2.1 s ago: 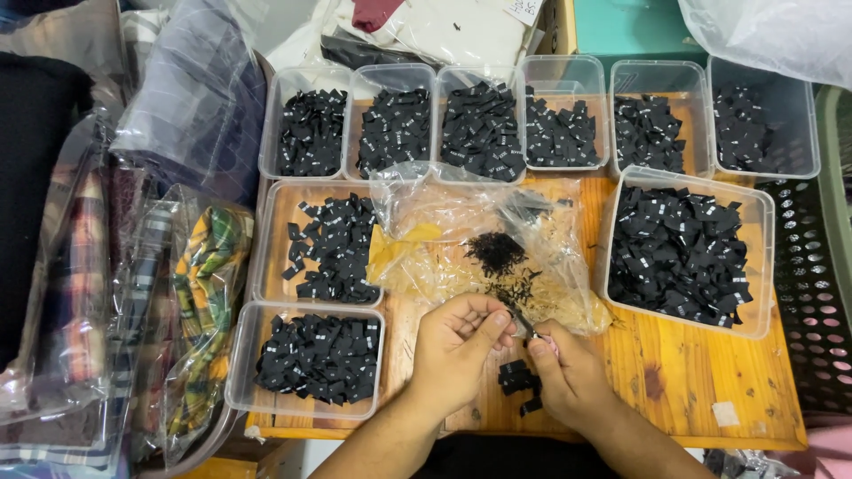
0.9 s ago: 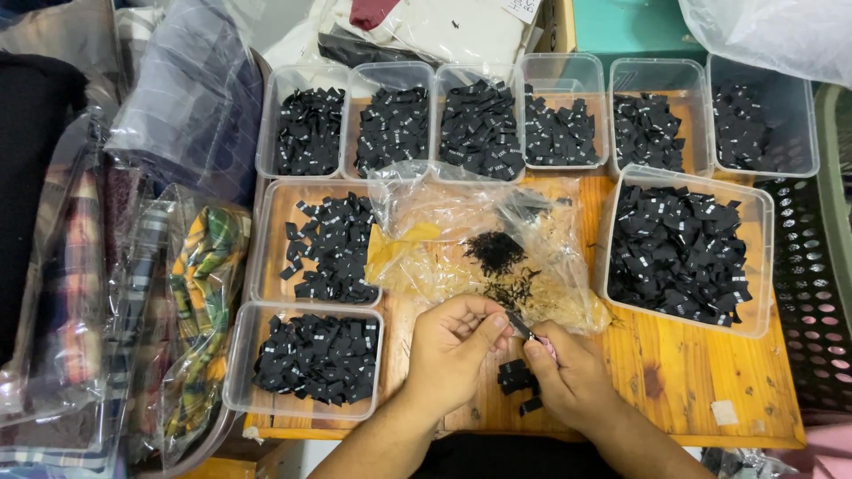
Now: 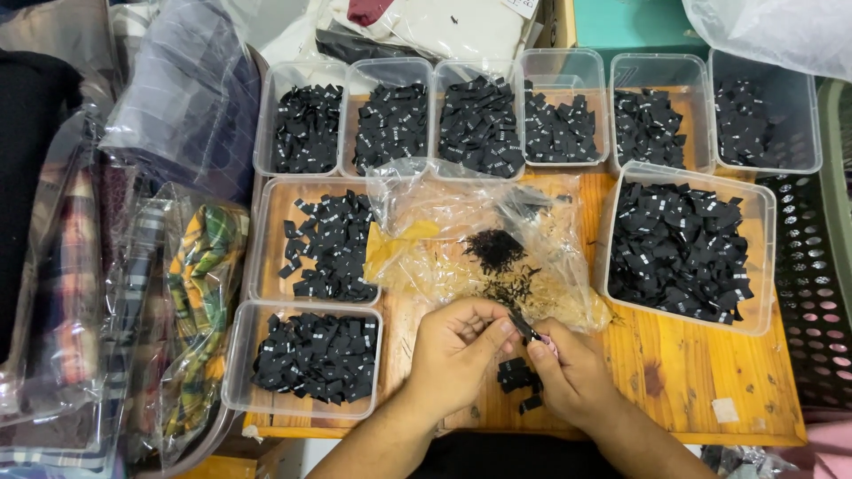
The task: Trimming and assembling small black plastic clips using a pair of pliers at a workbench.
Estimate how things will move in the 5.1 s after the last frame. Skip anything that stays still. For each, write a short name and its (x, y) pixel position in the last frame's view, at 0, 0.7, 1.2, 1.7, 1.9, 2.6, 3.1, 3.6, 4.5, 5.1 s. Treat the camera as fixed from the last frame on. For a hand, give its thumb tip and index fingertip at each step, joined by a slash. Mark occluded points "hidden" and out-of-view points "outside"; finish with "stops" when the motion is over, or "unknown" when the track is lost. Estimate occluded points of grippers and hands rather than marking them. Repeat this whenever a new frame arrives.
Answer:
pink-handled thread snips: (538, 338) (539, 337) (539, 338) (544, 335) (538, 336) (540, 339) (553, 334) (567, 336) (587, 312) outside
small black tag with white print: (515, 318) (515, 321) (515, 319) (515, 315) (515, 317) (516, 321) (522, 316) (512, 308) (541, 324) hidden
left hand: (514, 325)/(515, 323) (513, 323)/(515, 323) (513, 324)/(514, 325) (505, 321)/(511, 317) (507, 322)/(514, 316) (510, 324)/(517, 321) (513, 321)/(517, 313) (499, 316)/(517, 298) (516, 331)/(537, 308) (517, 328)/(533, 312)
right hand: (535, 344)/(526, 350) (535, 344)/(524, 343) (534, 344)/(528, 350) (539, 343)/(526, 340) (534, 345)/(523, 345) (531, 346)/(524, 344) (547, 339)/(532, 340) (542, 336)/(541, 329) (558, 318)/(557, 323) (817, 142)/(816, 162)

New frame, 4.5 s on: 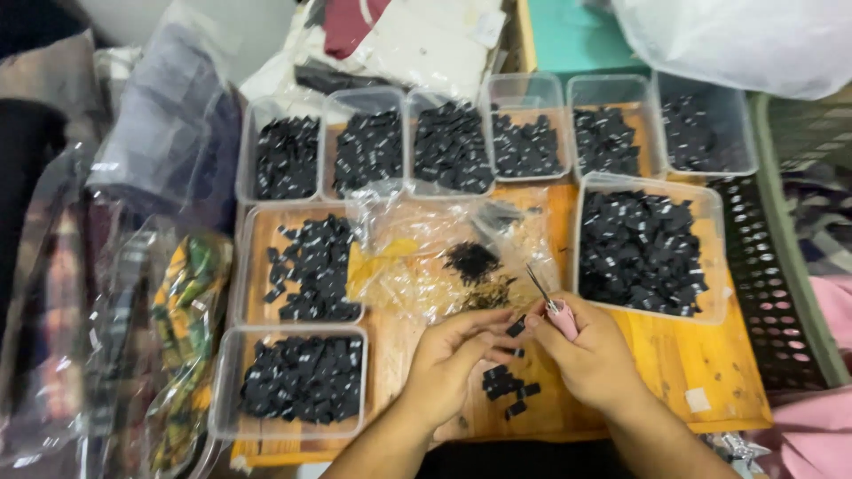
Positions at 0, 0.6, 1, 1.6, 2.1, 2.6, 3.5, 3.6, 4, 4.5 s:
pink-handled thread snips: (558, 313) (788, 142) (756, 146) (717, 276) (589, 359) (542, 385) (540, 387) (540, 386) (543, 374) (541, 369)
left hand: (493, 335)/(511, 311) (495, 332)/(509, 315) (497, 327)/(506, 305) (508, 343)/(518, 329) (510, 387)/(512, 369) (528, 382)/(528, 346) (536, 393)/(534, 364) (538, 392)/(536, 362) (555, 385)/(543, 361) (548, 374)/(538, 369)
right hand: (532, 319)/(531, 324) (742, 147)/(743, 165) (727, 149)/(719, 157) (675, 265)/(677, 291) (564, 362)/(573, 372) (529, 405)/(521, 369) (526, 401)/(528, 389) (526, 400)/(524, 380) (534, 382)/(537, 392) (537, 385)/(522, 383)

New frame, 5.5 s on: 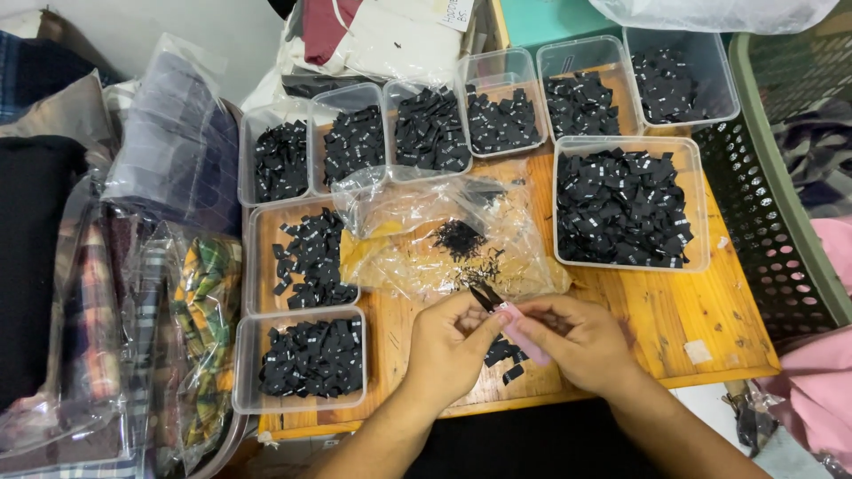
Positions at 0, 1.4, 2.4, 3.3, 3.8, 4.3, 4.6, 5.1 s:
pink-handled thread snips: (511, 321) (502, 317) (493, 306) (484, 309) (484, 318) (484, 323) (488, 320) (495, 320)
left hand: (510, 314)/(491, 333) (502, 309)/(498, 319) (504, 317)/(491, 300) (493, 316)/(478, 290) (480, 307)/(473, 310) (492, 316)/(477, 311) (491, 316)/(481, 310) (501, 319)/(468, 335)
right hand: (519, 329)/(512, 310) (512, 333)/(501, 312) (500, 331)/(505, 336) (503, 329)/(501, 306) (489, 341)/(485, 334) (489, 342)/(485, 337) (501, 329)/(490, 322) (532, 302)/(520, 310)

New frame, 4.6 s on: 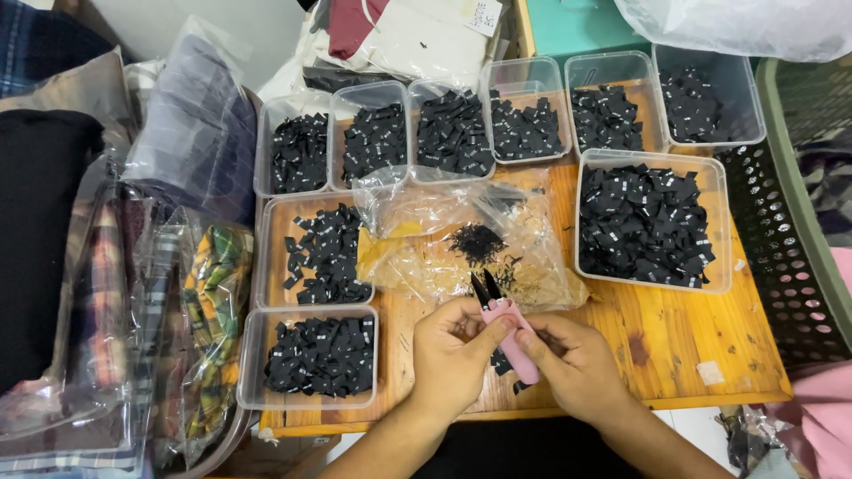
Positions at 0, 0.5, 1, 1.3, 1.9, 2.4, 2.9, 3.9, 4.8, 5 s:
pink-handled thread snips: (509, 326) (516, 327) (509, 323) (509, 323) (516, 332) (504, 332) (503, 320) (503, 319) (508, 319) (501, 307)
left hand: (513, 323)/(503, 316) (524, 327)/(490, 341) (518, 328)/(485, 337) (518, 322)/(485, 337) (511, 349)/(515, 306) (519, 335)/(504, 306) (513, 313)/(498, 298) (515, 315)/(505, 307) (513, 316)/(500, 302) (501, 305)/(489, 296)
right hand: (521, 336)/(509, 328) (553, 311)/(540, 319) (521, 337)/(510, 329) (513, 340)/(516, 338) (523, 347)/(517, 334) (521, 347)/(514, 332) (511, 347)/(504, 335) (513, 337)/(501, 334) (512, 340)/(510, 310) (512, 342)/(511, 291)

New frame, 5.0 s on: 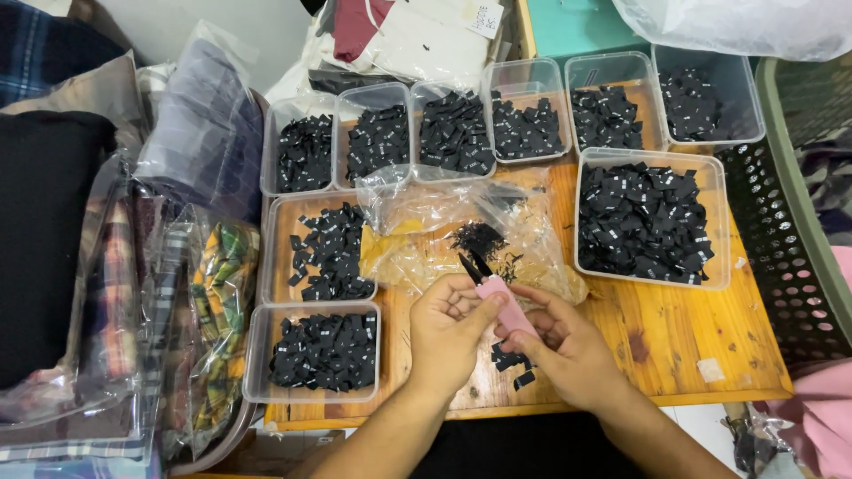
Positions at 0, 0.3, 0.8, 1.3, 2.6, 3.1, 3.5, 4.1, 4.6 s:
pink-handled thread snips: (502, 302) (503, 305) (514, 317) (530, 332) (557, 320) (571, 319) (555, 322) (522, 305) (520, 303)
small black tag with white print: hidden hidden hidden hidden hidden (503, 348) (489, 290) (479, 274) (476, 274)
left hand: (502, 300)/(490, 291) (505, 307)/(483, 281) (517, 316)/(492, 308) (538, 336)/(521, 299) (501, 352)/(504, 328) (500, 351)/(505, 349) (484, 302)/(487, 279) (470, 278)/(471, 268) (475, 282)/(475, 267)
right hand: (513, 337)/(513, 288) (518, 344)/(526, 274) (581, 364)/(565, 298) (538, 331)/(514, 307) (554, 320)/(538, 328) (584, 313)/(547, 324) (558, 318)/(522, 315) (522, 312)/(511, 309) (519, 310)/(512, 312)

